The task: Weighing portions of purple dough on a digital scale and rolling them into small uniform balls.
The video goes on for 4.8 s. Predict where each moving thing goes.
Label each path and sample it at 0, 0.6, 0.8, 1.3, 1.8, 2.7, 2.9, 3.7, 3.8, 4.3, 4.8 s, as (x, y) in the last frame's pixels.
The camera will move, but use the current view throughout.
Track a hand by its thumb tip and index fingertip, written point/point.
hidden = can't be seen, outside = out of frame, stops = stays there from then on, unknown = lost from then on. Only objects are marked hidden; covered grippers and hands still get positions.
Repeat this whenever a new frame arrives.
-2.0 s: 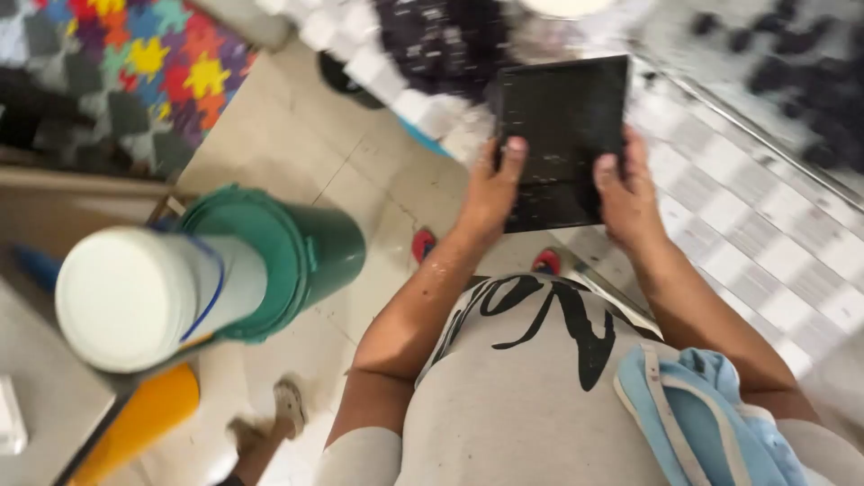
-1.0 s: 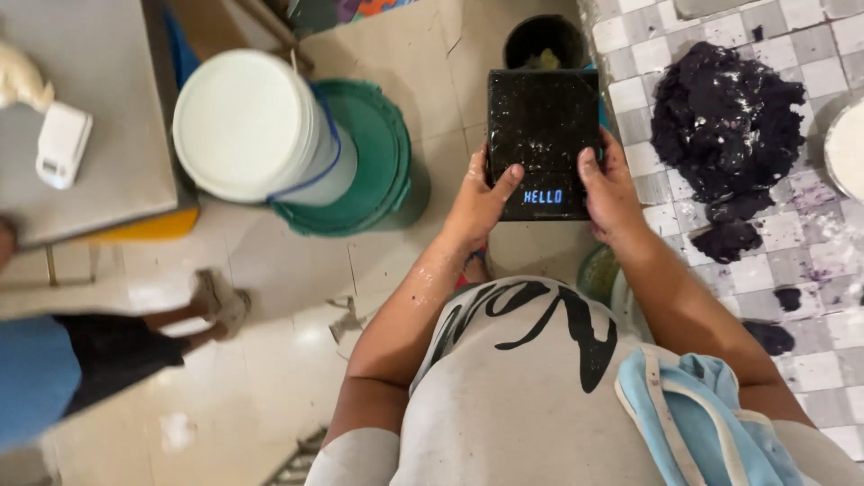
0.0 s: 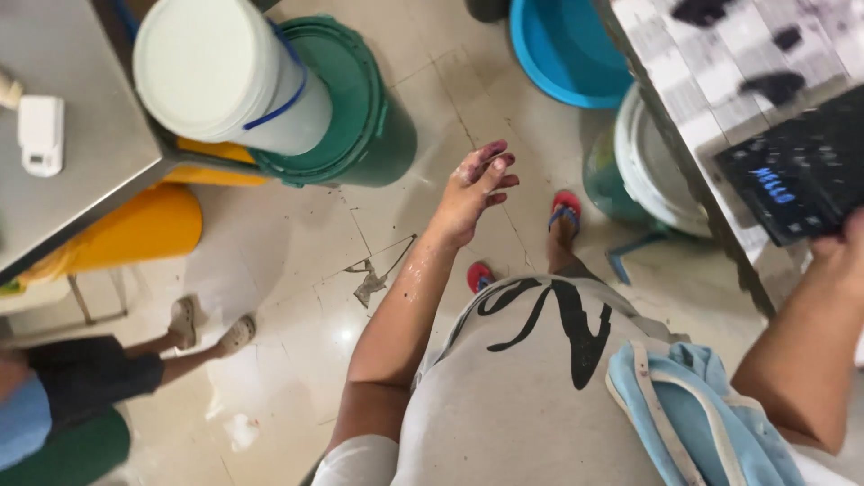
black digital scale: (705, 103) (819, 179) outside outside outside outside outside outside outside outside outside
oblong piece of purple dough: (772, 88) (772, 88) (791, 88) (825, 57) (838, 75) (861, 107) outside (846, 60) (838, 56) (780, 43) (773, 17)
small lump of purple dough: hidden hidden hidden hidden outside outside outside outside outside (823, 116) (775, 96)
left hand: (502, 157)/(507, 145) (745, 126)/(777, 70) (751, 109)/(775, 77) (764, 89)/(797, 70) (719, 58)/(756, 49) outside/(833, 126) (857, 116)/(856, 106) (811, 92)/(828, 85) (803, 90)/(820, 81) (756, 76)/(772, 56) (741, 58)/(765, 36)

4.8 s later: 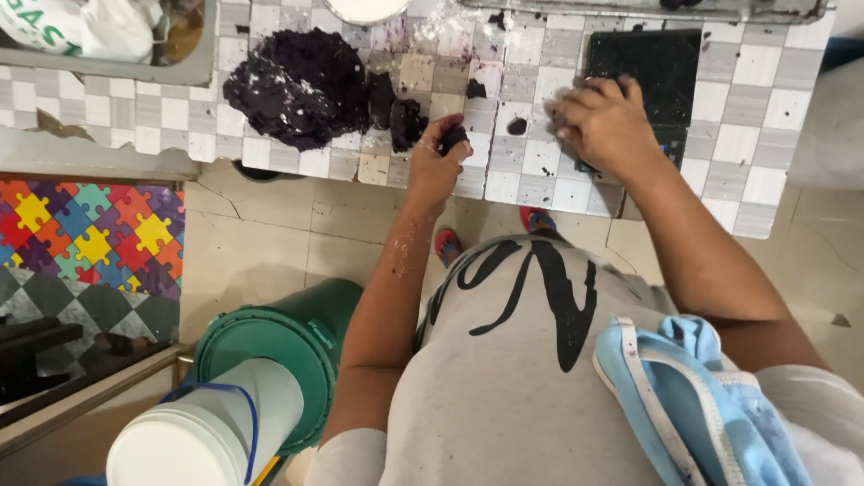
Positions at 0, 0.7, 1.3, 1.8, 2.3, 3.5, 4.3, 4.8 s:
black digital scale: (640, 100) (664, 94) (664, 94) (664, 94) (664, 94) (635, 105) outside outside
oblong piece of purple dough: (452, 138) (465, 139) (470, 122) (509, 109) (492, 109) hidden hidden hidden
small lump of purple dough: (517, 127) (523, 130) (611, 112) (607, 127) (597, 133) hidden hidden hidden
tiny scrap of purple dough: (475, 89) (475, 89) (475, 89) (517, 102) hidden hidden hidden hidden
left hand: (468, 148)/(465, 120) (481, 145)/(475, 120) (484, 124)/(487, 97) (523, 106)/(511, 99) (507, 106)/(503, 99) (605, 101)/(598, 107) outside outside
right hand: (563, 132)/(554, 104) (513, 130)/(506, 123) (612, 90)/(598, 81) (601, 128)/(598, 100) (585, 133)/(587, 117) (698, 92)/(691, 66) (680, 41)/(686, 14) unknown

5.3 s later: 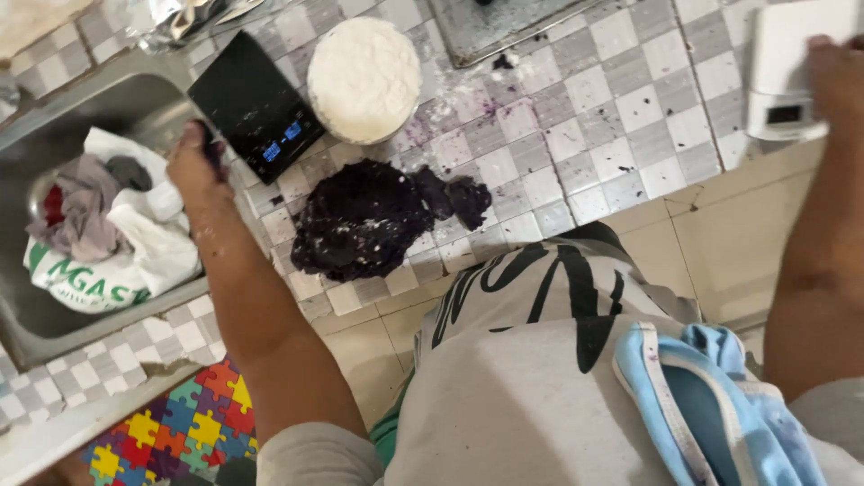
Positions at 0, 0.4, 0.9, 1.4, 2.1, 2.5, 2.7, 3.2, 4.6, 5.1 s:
white digital scale: (799, 70) (651, 77) (682, 65) (646, 82) stops
oblong piece of purple dough: (212, 149) (266, 114) (605, 129) (635, 157) (608, 104) (554, 169) (555, 170) (579, 175) (701, 70) (685, 67)
small lump of purple dough: hidden (703, 40) (759, 53) (746, 78) (817, 24) (820, 58) (770, 58) (795, 72) (743, 63) (769, 38)
left hand: (193, 122)/(197, 123) (240, 92)/(250, 86) (613, 108)/(621, 96) (644, 124)/(639, 129) (648, 85)/(642, 84) (555, 139)/(562, 138) (555, 147)/(554, 139) (601, 158)/(591, 142) (704, 75)/(692, 83) (648, 109)/(632, 102)
right hand: (828, 99)/(821, 56) (682, 42)/(703, 27) (734, 70)/(720, 55) (725, 110)/(714, 76) (776, 30)/(789, 23) outside/(810, 46) (747, 66)/(737, 52) (792, 56)/(768, 60) (703, 89)/(701, 70) outside/(831, 27)

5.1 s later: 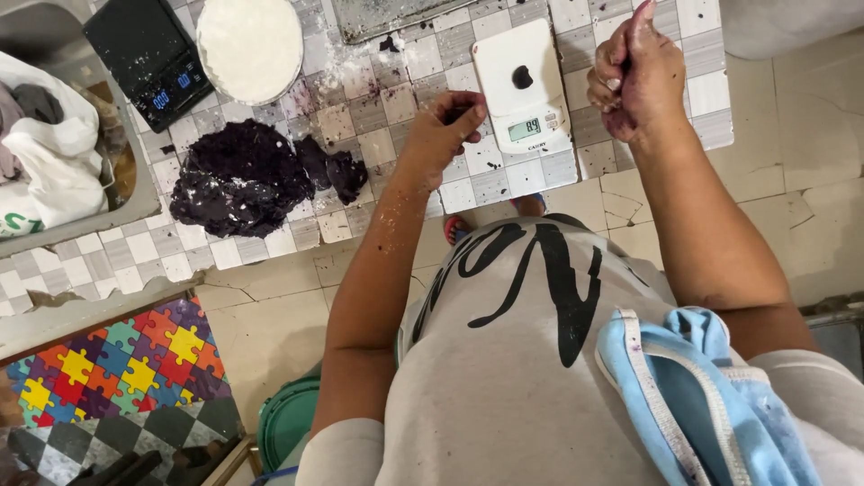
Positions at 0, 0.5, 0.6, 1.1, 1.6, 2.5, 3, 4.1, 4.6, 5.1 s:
oblong piece of purple dough: (521, 77) (522, 77) (521, 78) (508, 70) (530, 53) (521, 69) (495, 79) (515, 84) (458, 112) (488, 87)
small lump of purple dough: (578, 59) (612, 41) (597, 43) (534, 57) (557, 54) hidden hidden (530, 46) stops
left hand: (485, 111)/(480, 104) (530, 101)/(514, 51) (522, 92)/(514, 71) (513, 71)/(502, 64) (537, 58)/outside (521, 97)/(516, 56) (486, 88)/(494, 90) (466, 136)/(460, 132) (421, 83)/(450, 53) (409, 94)/(443, 30)
right hand: (653, 0)/(623, 57) (576, 49)/(593, 8) (562, 60)/(573, 18) (509, 69)/(498, 55) (536, 60)/(526, 29) (663, 55)/(633, 110) (488, 123)/(494, 36) (526, 95)/(494, 63) (456, 142)/(438, 75) (510, 63)/(464, 42)

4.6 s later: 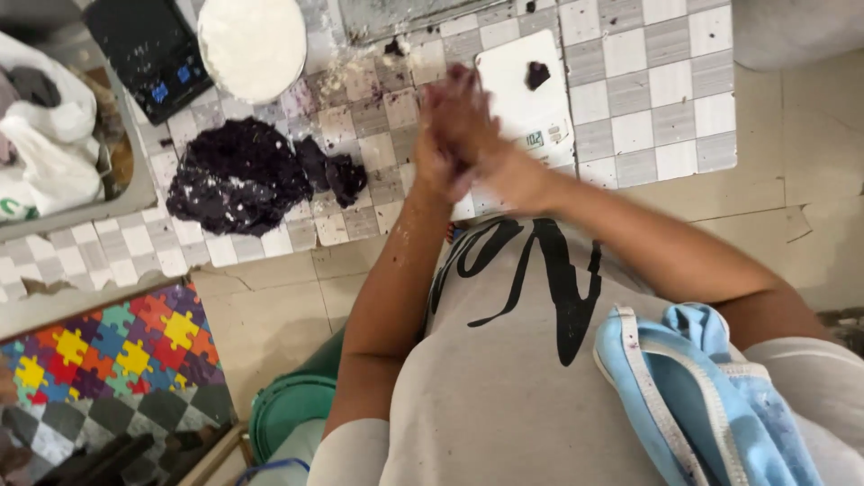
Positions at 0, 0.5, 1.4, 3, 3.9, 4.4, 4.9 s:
oblong piece of purple dough: (459, 132) (490, 120) hidden hidden hidden hidden hidden
small lump of purple dough: (537, 74) (537, 74) (504, 137) hidden hidden hidden hidden
left hand: (423, 98)/(455, 67) (408, 121)/(446, 55) (507, 134)/(508, 131) (405, 97)/(468, 83) (467, 89)/(427, 43) (455, 58)/(408, 10) (465, 116)/(445, 100)
right hand: (456, 163)/(439, 95) (512, 97)/(467, 68) (503, 145)/(500, 125) (459, 108)/(521, 65) unknown

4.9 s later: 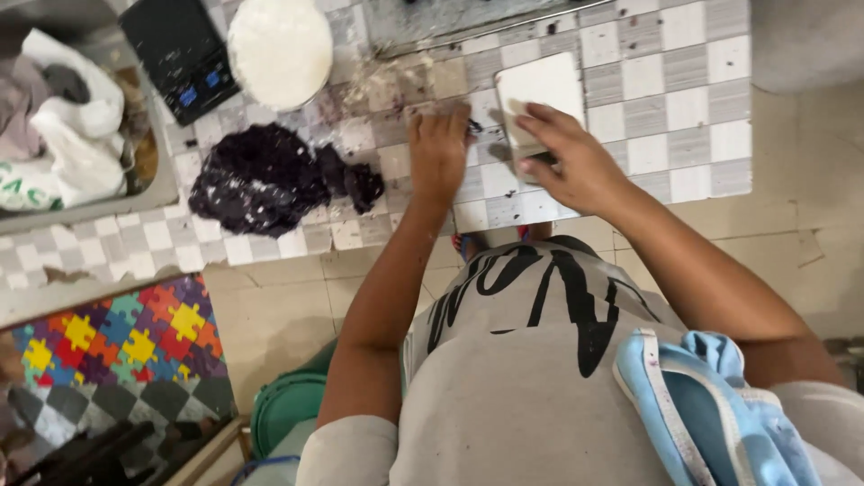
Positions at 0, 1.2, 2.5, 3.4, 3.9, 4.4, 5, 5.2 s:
thick chunk of purple dough: (365, 186) (401, 117) (449, 161) (442, 162) (456, 155) (454, 150) (487, 154) (476, 149)
left hand: (481, 131)/(462, 115) (361, 191)/(345, 170) (459, 212)/(441, 155) (465, 206)/(432, 147) (491, 171)/(471, 118) (487, 159)/(467, 125) (496, 162)/(488, 142) (488, 150)/(481, 129)
right hand: (516, 166)/(513, 118) (392, 120)/(407, 103) (437, 211)/(433, 163) (469, 195)/(472, 121) (544, 130)/(571, 59) (526, 171)/(535, 105) (499, 154)/(500, 143) (584, 87)/(583, 76)

